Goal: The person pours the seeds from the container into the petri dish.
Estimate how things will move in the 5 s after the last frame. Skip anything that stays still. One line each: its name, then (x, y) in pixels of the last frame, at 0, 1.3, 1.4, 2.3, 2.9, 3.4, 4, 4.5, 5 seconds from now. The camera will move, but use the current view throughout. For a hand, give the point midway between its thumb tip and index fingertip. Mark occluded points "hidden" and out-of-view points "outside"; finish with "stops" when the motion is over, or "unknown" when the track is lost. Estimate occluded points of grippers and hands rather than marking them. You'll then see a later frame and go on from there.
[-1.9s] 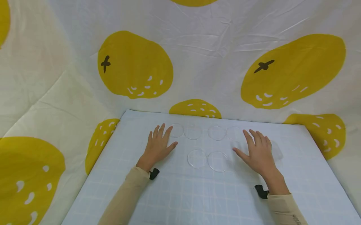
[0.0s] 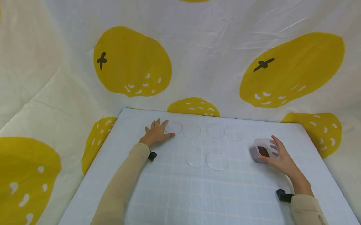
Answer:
clear plastic container of brown seeds: (263, 151) (265, 151) (266, 151) (248, 137) (223, 127) (208, 120) (197, 116) (189, 116) (185, 117)
right hand: (268, 147) (270, 151) (271, 151) (251, 136) (225, 128) (209, 121) (198, 115) (190, 115) (185, 114)

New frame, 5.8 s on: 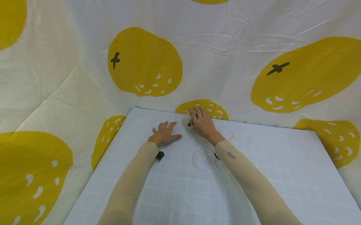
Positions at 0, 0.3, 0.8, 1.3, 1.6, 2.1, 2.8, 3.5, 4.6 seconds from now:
clear plastic container of brown seeds: (191, 120) (191, 121) (191, 121) (191, 121) (191, 121) (190, 121) (190, 120) (192, 119) (211, 119)
right hand: (190, 118) (190, 117) (190, 117) (190, 117) (190, 117) (190, 117) (190, 117) (191, 117) (213, 117)

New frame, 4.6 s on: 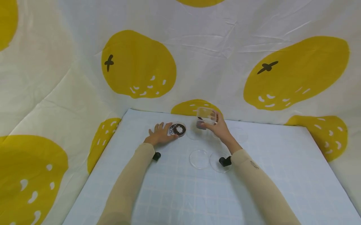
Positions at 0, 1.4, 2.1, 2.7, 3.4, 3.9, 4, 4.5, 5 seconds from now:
clear plastic container of brown seeds: (206, 118) (252, 133) (267, 145) (269, 150) stops
right hand: (207, 117) (255, 131) (272, 143) (274, 150) (274, 152) (274, 151) (275, 151) (277, 149) (266, 137)

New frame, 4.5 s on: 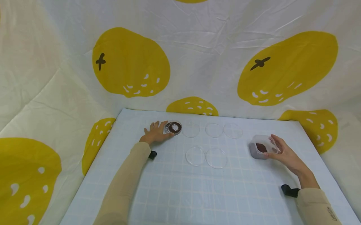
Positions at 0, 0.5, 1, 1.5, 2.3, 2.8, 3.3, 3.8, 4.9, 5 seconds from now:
right hand: (271, 144) (260, 133) (232, 124) (209, 123) (195, 126) (194, 129) (193, 130) (193, 129) (189, 125) (189, 125)

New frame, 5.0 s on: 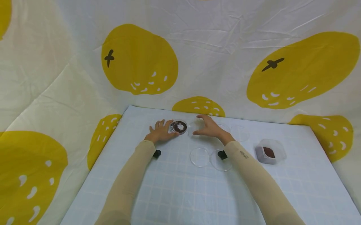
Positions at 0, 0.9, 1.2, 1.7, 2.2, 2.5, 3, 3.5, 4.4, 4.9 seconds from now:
clear round petri dish lid: (197, 127) (194, 124) (191, 123) (187, 124) (183, 123) (182, 122) (179, 123) (177, 123) stops
right hand: (195, 125) (190, 122) (188, 122) (184, 121) (182, 120) (180, 120) (178, 121) (176, 121) (174, 123) (173, 124)

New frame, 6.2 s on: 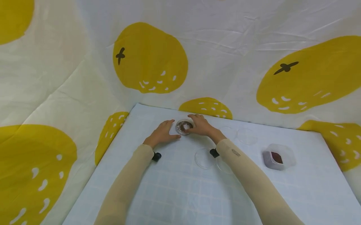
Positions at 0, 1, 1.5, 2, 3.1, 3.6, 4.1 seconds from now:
left hand: (176, 128) (191, 142) (196, 151) (208, 150) (224, 132) stops
right hand: (186, 124) (220, 141) (236, 153) (255, 158) (289, 156) (290, 156) (286, 155)

